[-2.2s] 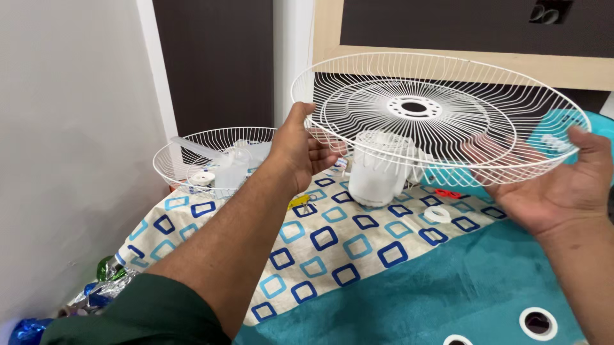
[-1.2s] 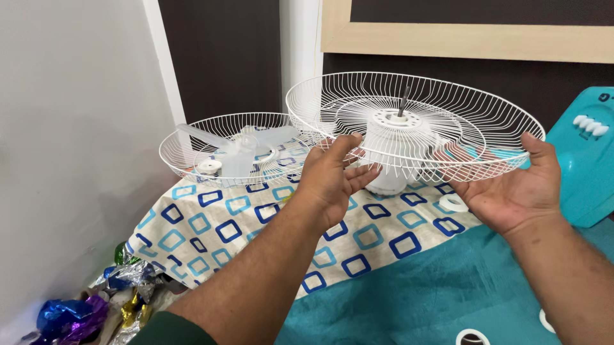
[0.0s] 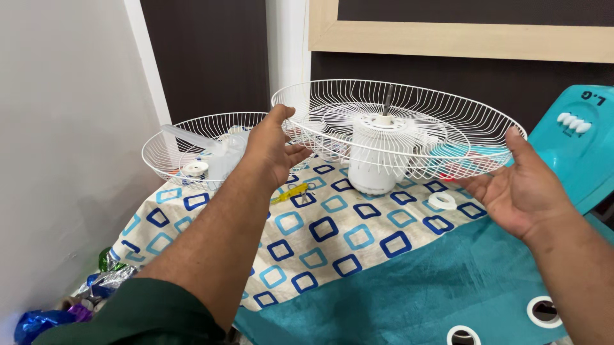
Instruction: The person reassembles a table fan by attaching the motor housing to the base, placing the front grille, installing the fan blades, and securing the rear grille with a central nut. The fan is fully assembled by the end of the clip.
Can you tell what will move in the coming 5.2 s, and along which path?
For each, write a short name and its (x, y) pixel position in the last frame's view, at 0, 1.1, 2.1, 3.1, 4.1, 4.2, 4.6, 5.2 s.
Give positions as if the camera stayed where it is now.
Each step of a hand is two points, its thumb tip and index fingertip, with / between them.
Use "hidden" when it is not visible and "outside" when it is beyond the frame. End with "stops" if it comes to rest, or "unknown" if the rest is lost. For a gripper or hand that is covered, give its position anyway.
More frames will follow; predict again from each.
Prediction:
white plastic ring nut: (442, 201) (442, 201) (454, 210) outside (390, 88) (389, 86) (384, 98) (381, 109)
left hand: (291, 109)/(286, 121) (258, 133)/(265, 146) (250, 96)/(251, 94) (382, 139)/(357, 120) (375, 145)/(361, 128) (376, 144)/(362, 128) (376, 145)/(361, 127) (374, 144)/(356, 120)
right hand: (515, 128)/(473, 135) (488, 192)/(487, 193) (448, 224)/(448, 204) outside (386, 100)/(392, 85) (388, 100)/(389, 86) (381, 111)/(390, 94) (383, 122)/(388, 103)

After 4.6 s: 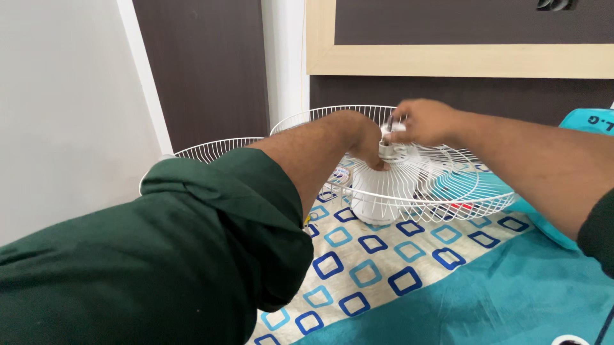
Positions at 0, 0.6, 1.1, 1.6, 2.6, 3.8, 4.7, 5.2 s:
white plastic ring nut: (392, 129) (390, 139) (387, 143) (386, 147) stops
left hand: (385, 175)/(367, 155) (382, 175)/(363, 149) (381, 175)/(369, 140) (382, 177)/(360, 152) stops
right hand: (388, 140)/(396, 122) (390, 151)/(394, 130) (379, 156)/(392, 148) (390, 152)/(395, 146) (385, 162)/(388, 133) (389, 162)/(387, 131) (392, 164)/(406, 159) (390, 161)/(396, 148)

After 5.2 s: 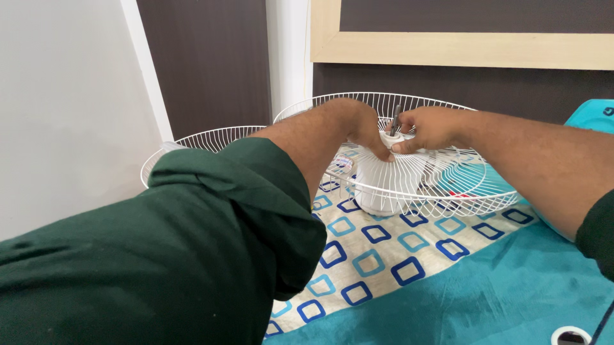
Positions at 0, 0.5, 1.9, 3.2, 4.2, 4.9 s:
left hand: (387, 168)/(363, 142) (386, 169)/(362, 142) (383, 149)/(379, 139) (394, 153)/(374, 139) (378, 143)/(380, 142) (297, 92)/(299, 89)
right hand: (396, 151)/(403, 138) (395, 154)/(411, 148) (395, 155)/(402, 134) (401, 162)/(406, 137) (410, 163)/(418, 152) (373, 130)/(392, 121)

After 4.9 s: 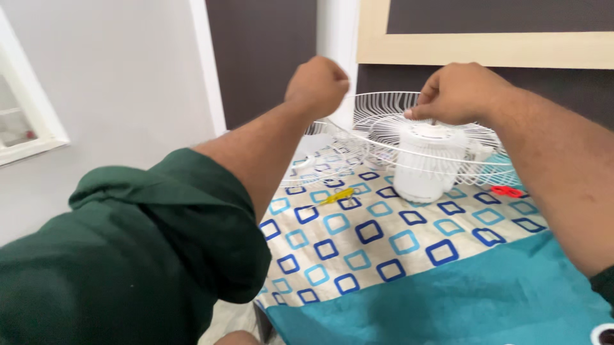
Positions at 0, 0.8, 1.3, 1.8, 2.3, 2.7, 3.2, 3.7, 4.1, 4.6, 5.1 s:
translucent white fan blade: (309, 149) (277, 149) (293, 141) (299, 33) (449, 56) (450, 78) (446, 86) (435, 103) stops
left hand: (344, 86)/(345, 84) (298, 180)/(284, 170) (290, 147)/(279, 155) (289, 40)/(292, 38) (381, 59)/(399, 62) (392, 67)/(418, 74) (391, 83)/(411, 88) (383, 97)/(362, 90) (357, 88)/(343, 101) (338, 80)/(327, 94) (259, 146)/(259, 149)
right hand: (409, 121)/(428, 114) (341, 151)/(350, 144) (431, 133)/(445, 127) (491, 140)/(508, 134) (532, 120)/(576, 62) (509, 135)/(530, 80) (481, 127)/(475, 73) (479, 123)/(445, 96) (481, 118)/(462, 81) (438, 103)/(414, 94) (347, 174)/(328, 175)

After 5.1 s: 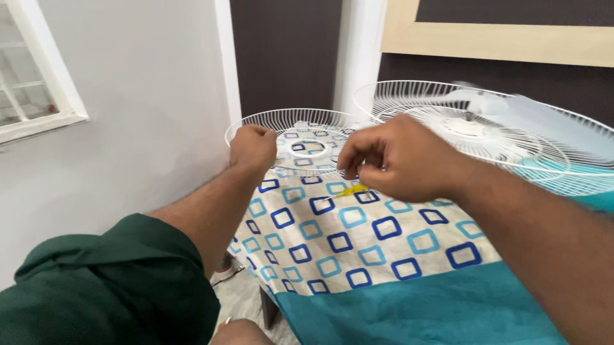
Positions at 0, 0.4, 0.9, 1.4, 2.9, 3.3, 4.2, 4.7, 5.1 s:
translucent white fan blade: (475, 100) (475, 100) (475, 100) (475, 100) (485, 104) (468, 106) (462, 109) stops
white round blade cap: (266, 154) (266, 154) (271, 157) (271, 100) (585, 98) (534, 82) (469, 85) stops
left hand: (271, 134)/(271, 137) (265, 148)/(258, 149) (268, 164)/(265, 158) (278, 103)/(270, 113) (497, 95)/(470, 95) (478, 99)/(450, 87) (478, 109)/(441, 99) stops
right hand: (367, 170)/(345, 170) (352, 220)/(343, 216) (379, 243)/(369, 240) (381, 251)/(368, 246) (595, 92)/(576, 91) (532, 94)/(532, 78) (469, 94)/(465, 85) (461, 90)/(466, 85) (461, 87)/(467, 81)

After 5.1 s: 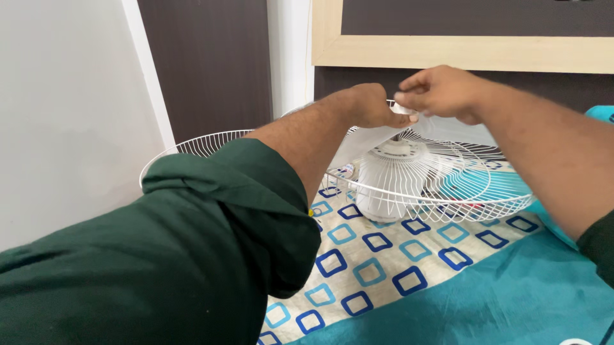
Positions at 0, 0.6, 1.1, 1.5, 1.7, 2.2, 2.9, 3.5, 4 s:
right hand: (396, 106)/(402, 98) (404, 110)/(404, 101) (410, 114)/(395, 103) (399, 109)/(401, 105) (403, 112)/(389, 103) (410, 112)/(397, 99) (406, 106)/(409, 92) (410, 110)/(408, 97) (406, 106)/(405, 105)

